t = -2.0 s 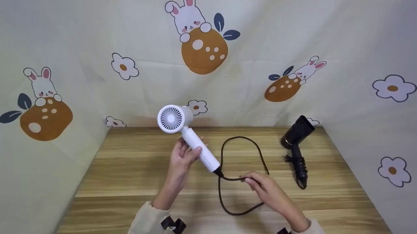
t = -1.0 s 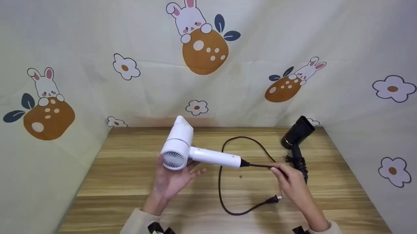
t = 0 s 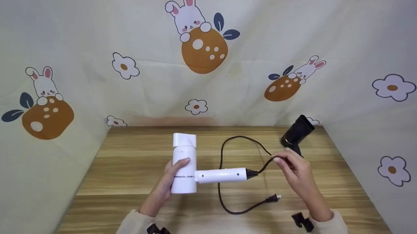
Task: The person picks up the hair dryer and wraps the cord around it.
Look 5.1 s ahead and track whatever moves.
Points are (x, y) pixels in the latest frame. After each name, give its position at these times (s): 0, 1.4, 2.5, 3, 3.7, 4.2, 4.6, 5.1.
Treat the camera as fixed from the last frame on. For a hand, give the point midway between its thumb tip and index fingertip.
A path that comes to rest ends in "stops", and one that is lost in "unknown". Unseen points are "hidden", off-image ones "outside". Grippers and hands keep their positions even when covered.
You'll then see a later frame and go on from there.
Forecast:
white hair dryer with black cord: (198, 174) (200, 171) (201, 169) (195, 165) (199, 171) (207, 187) (211, 193) (208, 184)
left hand: (185, 161) (186, 157) (183, 158) (176, 152) (186, 158) (199, 169) (200, 169) (192, 167)
right hand: (271, 160) (239, 179) (241, 167) (239, 181) (252, 168) (254, 159) (253, 159) (252, 162)

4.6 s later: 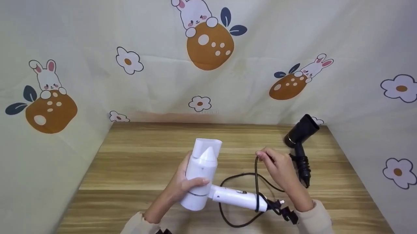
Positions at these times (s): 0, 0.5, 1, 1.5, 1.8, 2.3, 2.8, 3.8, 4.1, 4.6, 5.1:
white hair dryer with black cord: (214, 191) (211, 182) (202, 164) (204, 162) (206, 165) (210, 171) (212, 178) (207, 179) (205, 168) (204, 161) (202, 155)
left hand: (203, 167) (195, 164) (182, 154) (184, 150) (189, 152) (197, 155) (201, 159) (194, 162) (189, 155) (183, 149) (182, 144)
right hand: (257, 158) (255, 161) (251, 167) (247, 176) (247, 177) (249, 178) (251, 183) (246, 174) (245, 171) (237, 169) (239, 170)

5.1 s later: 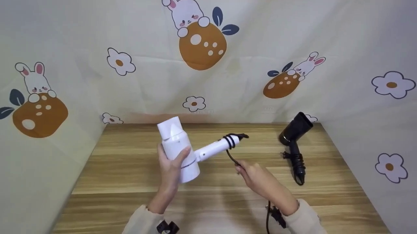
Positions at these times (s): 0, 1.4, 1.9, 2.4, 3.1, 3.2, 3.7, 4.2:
white hair dryer with black cord: (197, 156) (206, 176) (205, 178) (205, 169) (202, 160) (203, 161) (210, 169) (205, 177)
left hand: (176, 145) (199, 157) (194, 157) (188, 154) (184, 147) (185, 148) (199, 152) (197, 158)
right hand: (235, 170) (233, 175) (238, 173) (243, 173) (234, 177) (234, 175) (233, 178) (232, 182)

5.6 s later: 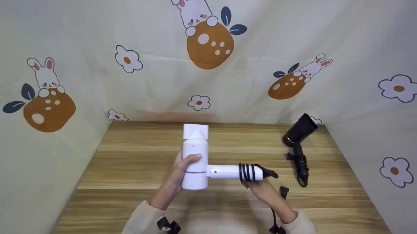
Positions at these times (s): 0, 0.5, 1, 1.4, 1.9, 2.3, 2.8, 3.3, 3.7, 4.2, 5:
white hair dryer with black cord: (210, 170) (209, 162) (206, 159) (208, 164) (210, 176) (211, 181) (214, 179) (212, 168) (211, 163) stops
left hand: (196, 153) (192, 147) (191, 146) (196, 149) (202, 157) (203, 159) (202, 158) (197, 152) (194, 148) (197, 147) (198, 147)

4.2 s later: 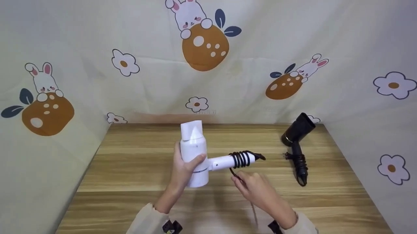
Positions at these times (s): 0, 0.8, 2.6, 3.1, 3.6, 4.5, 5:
white hair dryer with black cord: (210, 163) (207, 164) (212, 177) (208, 162) (206, 161) (212, 176) (214, 184)
left hand: (194, 149) (195, 150) (198, 158) (190, 149) (188, 146) (202, 157) (206, 160)
right hand: (233, 183) (238, 176) (234, 179) (226, 178) (231, 185) (233, 179) (233, 184)

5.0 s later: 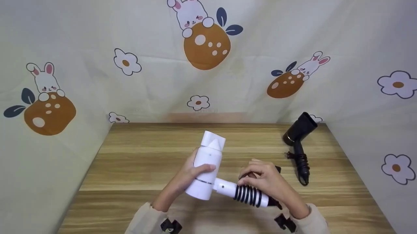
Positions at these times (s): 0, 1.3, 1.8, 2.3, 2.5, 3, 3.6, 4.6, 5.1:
white hair dryer with black cord: (217, 183) (213, 167) (213, 165) (207, 160) (208, 161) (212, 166) (218, 181) (221, 185) (221, 185)
left hand: (209, 159) (198, 154) (195, 151) (189, 146) (190, 146) (197, 150) (211, 160) (212, 162) (214, 164)

